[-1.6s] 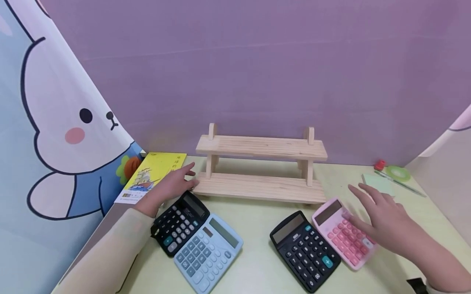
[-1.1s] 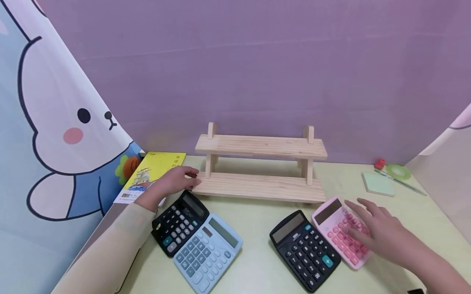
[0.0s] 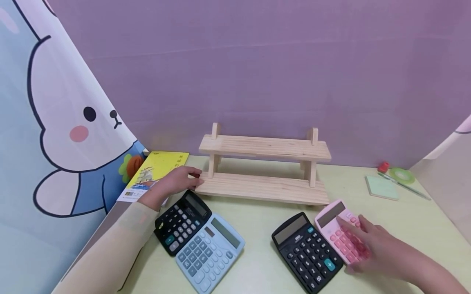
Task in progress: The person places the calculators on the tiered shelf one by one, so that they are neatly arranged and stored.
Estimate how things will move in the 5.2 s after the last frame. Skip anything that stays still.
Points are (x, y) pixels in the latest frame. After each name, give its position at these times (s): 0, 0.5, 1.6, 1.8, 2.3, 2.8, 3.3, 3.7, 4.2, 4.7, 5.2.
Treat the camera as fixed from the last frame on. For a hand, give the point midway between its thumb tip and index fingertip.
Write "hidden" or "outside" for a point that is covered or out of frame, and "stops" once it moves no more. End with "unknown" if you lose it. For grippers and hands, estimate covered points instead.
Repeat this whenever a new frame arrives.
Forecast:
pink calculator: (346, 234) (347, 232) (269, 153) (255, 145) (237, 134) (234, 136) stops
right hand: (342, 242) (345, 242) (265, 161) (248, 150) (227, 138) (222, 139) (219, 140) (219, 141) (228, 137) (266, 160) (289, 226)

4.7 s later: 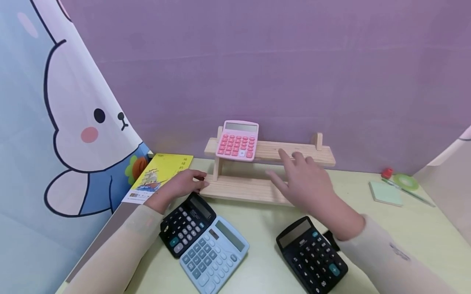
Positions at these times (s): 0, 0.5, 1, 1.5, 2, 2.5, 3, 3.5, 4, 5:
black calculator with black keys: (311, 256) (311, 256) (311, 256) (311, 255) (311, 254) (308, 249) (306, 218) (303, 172) (300, 152) (298, 145)
right hand: (274, 161) (296, 226) (300, 263) (300, 265) (299, 264) (298, 259) (297, 225) (295, 176) (291, 154) (289, 145)

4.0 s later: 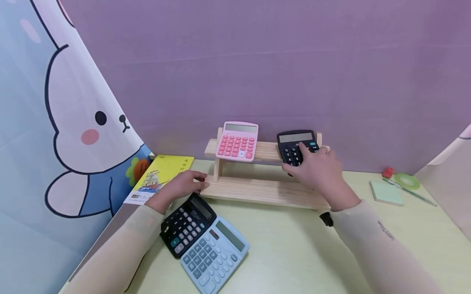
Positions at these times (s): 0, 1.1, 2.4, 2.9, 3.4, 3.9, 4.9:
right hand: (291, 154) (288, 145) (324, 159) (335, 182) (326, 189) stops

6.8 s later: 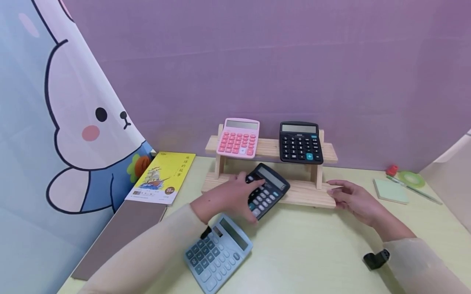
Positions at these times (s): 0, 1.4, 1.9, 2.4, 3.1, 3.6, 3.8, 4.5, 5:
black calculator with gray keys: (261, 193) (298, 185) stops
light blue calculator: (219, 253) (219, 253) (219, 253) (219, 253) (219, 253) (219, 253) (219, 254) (226, 225) (233, 188)
left hand: (261, 201) (305, 191) (305, 192) (303, 189) (239, 235) (222, 268) (222, 268) (228, 234) (236, 197)

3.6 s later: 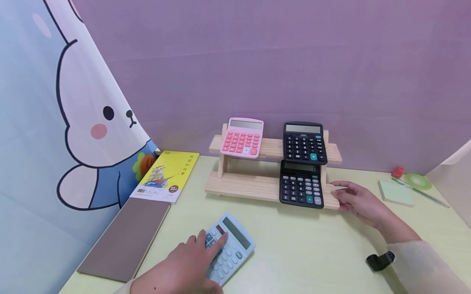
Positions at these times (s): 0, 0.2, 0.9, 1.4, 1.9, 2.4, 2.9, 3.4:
light blue calculator: (222, 252) (222, 252) (229, 223) (237, 187) (242, 177) stops
left hand: (225, 266) (225, 266) (231, 233) (239, 196) (246, 181) stops

